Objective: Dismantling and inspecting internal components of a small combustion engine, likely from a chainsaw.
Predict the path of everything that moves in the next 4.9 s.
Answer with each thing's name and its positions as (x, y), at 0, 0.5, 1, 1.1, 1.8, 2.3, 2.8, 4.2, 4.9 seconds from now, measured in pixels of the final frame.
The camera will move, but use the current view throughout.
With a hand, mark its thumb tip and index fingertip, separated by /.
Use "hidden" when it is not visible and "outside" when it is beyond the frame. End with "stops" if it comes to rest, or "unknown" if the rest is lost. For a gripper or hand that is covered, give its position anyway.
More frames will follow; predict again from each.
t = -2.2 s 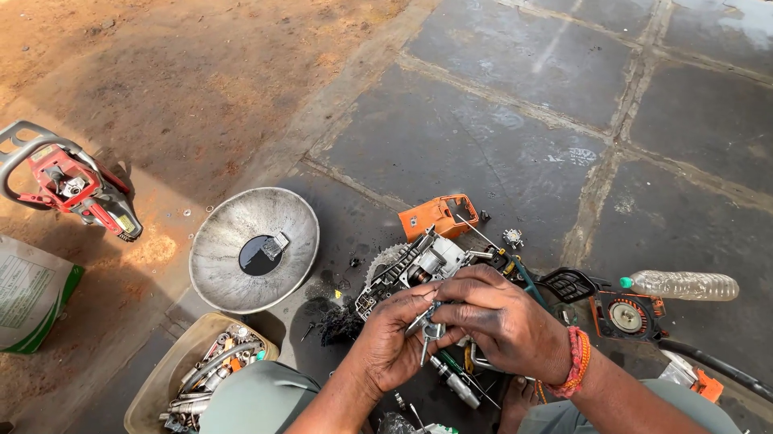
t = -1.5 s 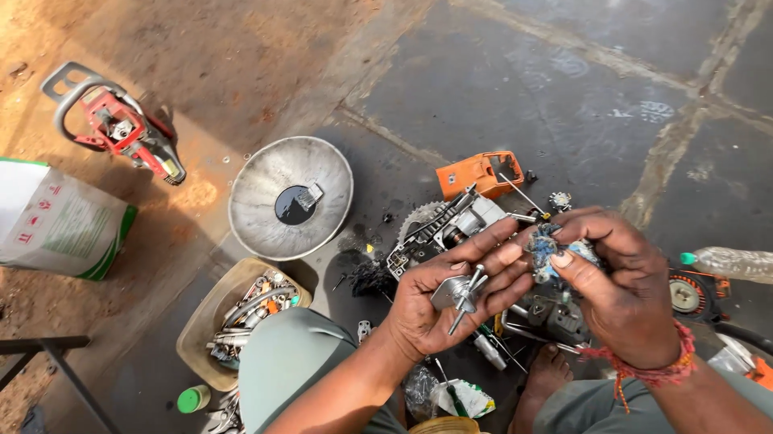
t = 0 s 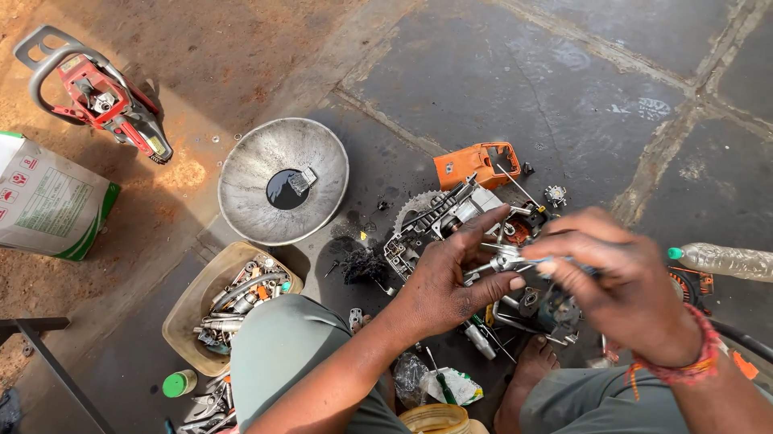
small metal plate with two long bolts: (507, 260) (500, 274) (498, 259) (492, 260) (491, 257) (490, 255) (486, 257) (465, 222) (533, 272)
dirty blue-grey rag: (558, 299) (527, 290) (565, 237) (536, 262) (561, 249) (536, 263) (508, 264) (477, 206) (562, 279)
left hand: (518, 286)/(507, 208) (516, 293)/(511, 257) (517, 287)/(500, 244) (516, 284)/(498, 244) (496, 269)/(501, 250) (485, 242)/(493, 249) (484, 247)/(496, 239) (453, 220)/(475, 217) (524, 270)/(532, 248)
right hand: (549, 267)/(536, 252) (525, 289)/(505, 266) (546, 231)/(554, 219) (522, 255)/(524, 241) (542, 245)/(545, 234) (512, 257)/(517, 244) (498, 278)/(499, 249) (489, 261)/(483, 209) (539, 292)/(539, 264)

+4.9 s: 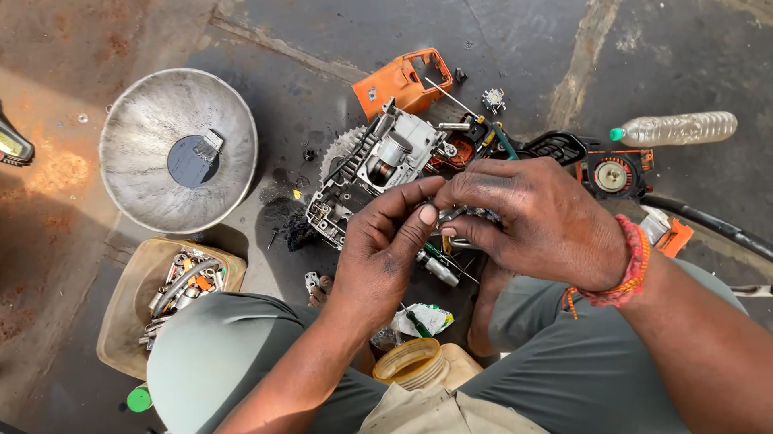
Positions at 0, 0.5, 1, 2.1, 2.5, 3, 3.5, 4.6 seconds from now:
small metal plate with two long bolts: (440, 217) (546, 98) (514, 106) (520, 115) stops
dirty blue-grey rag: (473, 216) (574, 126) hidden hidden hidden (444, 245) (510, 196) (552, 149)
finned engine cylinder: (434, 280) (434, 280) (434, 280) (498, 152) hidden hidden hidden hidden
left hand: (435, 213)/(443, 183) (412, 226)/(397, 158) (440, 213)/(474, 211) (438, 230)/(431, 178) (509, 290)/(459, 178) (476, 256)/(429, 199) (468, 270)/(442, 193) (470, 262)/(423, 180)
right hand: (453, 236)/(446, 206) (548, 114)/(556, 94) (515, 125)/(527, 109) (513, 239)/(514, 182) (524, 282)/(488, 172) (437, 255)/(436, 209) (508, 206)/(503, 178) (565, 126)/(554, 125)

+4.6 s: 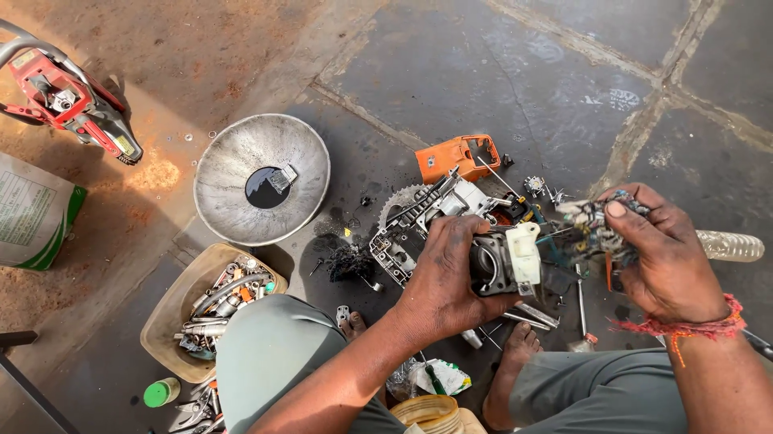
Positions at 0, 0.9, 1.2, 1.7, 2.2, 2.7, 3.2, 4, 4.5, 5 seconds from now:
dirty blue-grey rag: (598, 227) hidden hidden (533, 292) (531, 290) (549, 268) (573, 237) (485, 266) (508, 267) (486, 255)
finned engine cylinder: (498, 260) (504, 252) (506, 252) (528, 249) (513, 252) (498, 262) (503, 264) (509, 289) (513, 291) (457, 321)
left hand: (512, 308)/(488, 225) (530, 308)/(491, 216) (519, 286)/(483, 213) (501, 287)/(504, 222) (474, 291)/(499, 216) (513, 310)/(484, 210) (508, 305)/(480, 226) (505, 327)/(494, 238) (502, 334)/(496, 244) (493, 339)/(490, 258)
right hand: (611, 210)/(601, 207) (561, 235)/(511, 231) (566, 236)/(522, 233) (582, 237)/(533, 231) (577, 233)/(535, 226) (515, 248)/(502, 217) (575, 251)/(604, 210) (507, 289)/(490, 270) (511, 278)/(496, 260) (513, 288)/(489, 287)

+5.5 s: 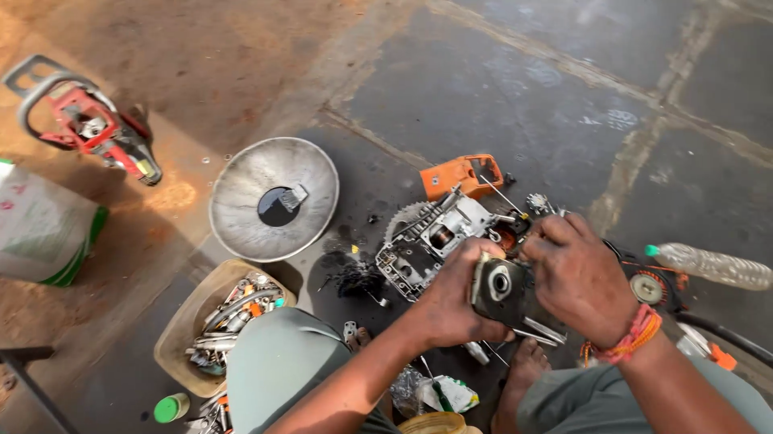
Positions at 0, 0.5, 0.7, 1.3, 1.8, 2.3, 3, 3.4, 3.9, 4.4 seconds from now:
dirty blue-grey rag: (531, 237) (506, 292) (543, 262) (514, 300) (535, 269) (506, 244) (526, 262) (534, 277) (509, 246) (577, 242)
finned engine cylinder: (501, 288) (486, 263) (495, 271) (486, 269) (503, 288) (496, 275) (500, 284) (501, 285) (476, 253) (474, 253)
left hand: (509, 340)/(501, 257) (500, 306)/(479, 232) (509, 316)/(487, 235) (505, 316)/(483, 235) (510, 330)/(505, 250) (513, 324)/(493, 241) (511, 330)/(500, 243) (508, 328)/(501, 246) (500, 296)/(471, 224) (497, 298)/(470, 227)
right hand: (544, 266)/(527, 256) (513, 304)/(494, 283) (550, 272)/(534, 254) (521, 296)/(514, 282) (520, 269)/(517, 256) (507, 288)/(497, 253) (513, 269)/(509, 254) (518, 266)/(518, 259) (506, 288)/(491, 263) (578, 222)/(581, 221)

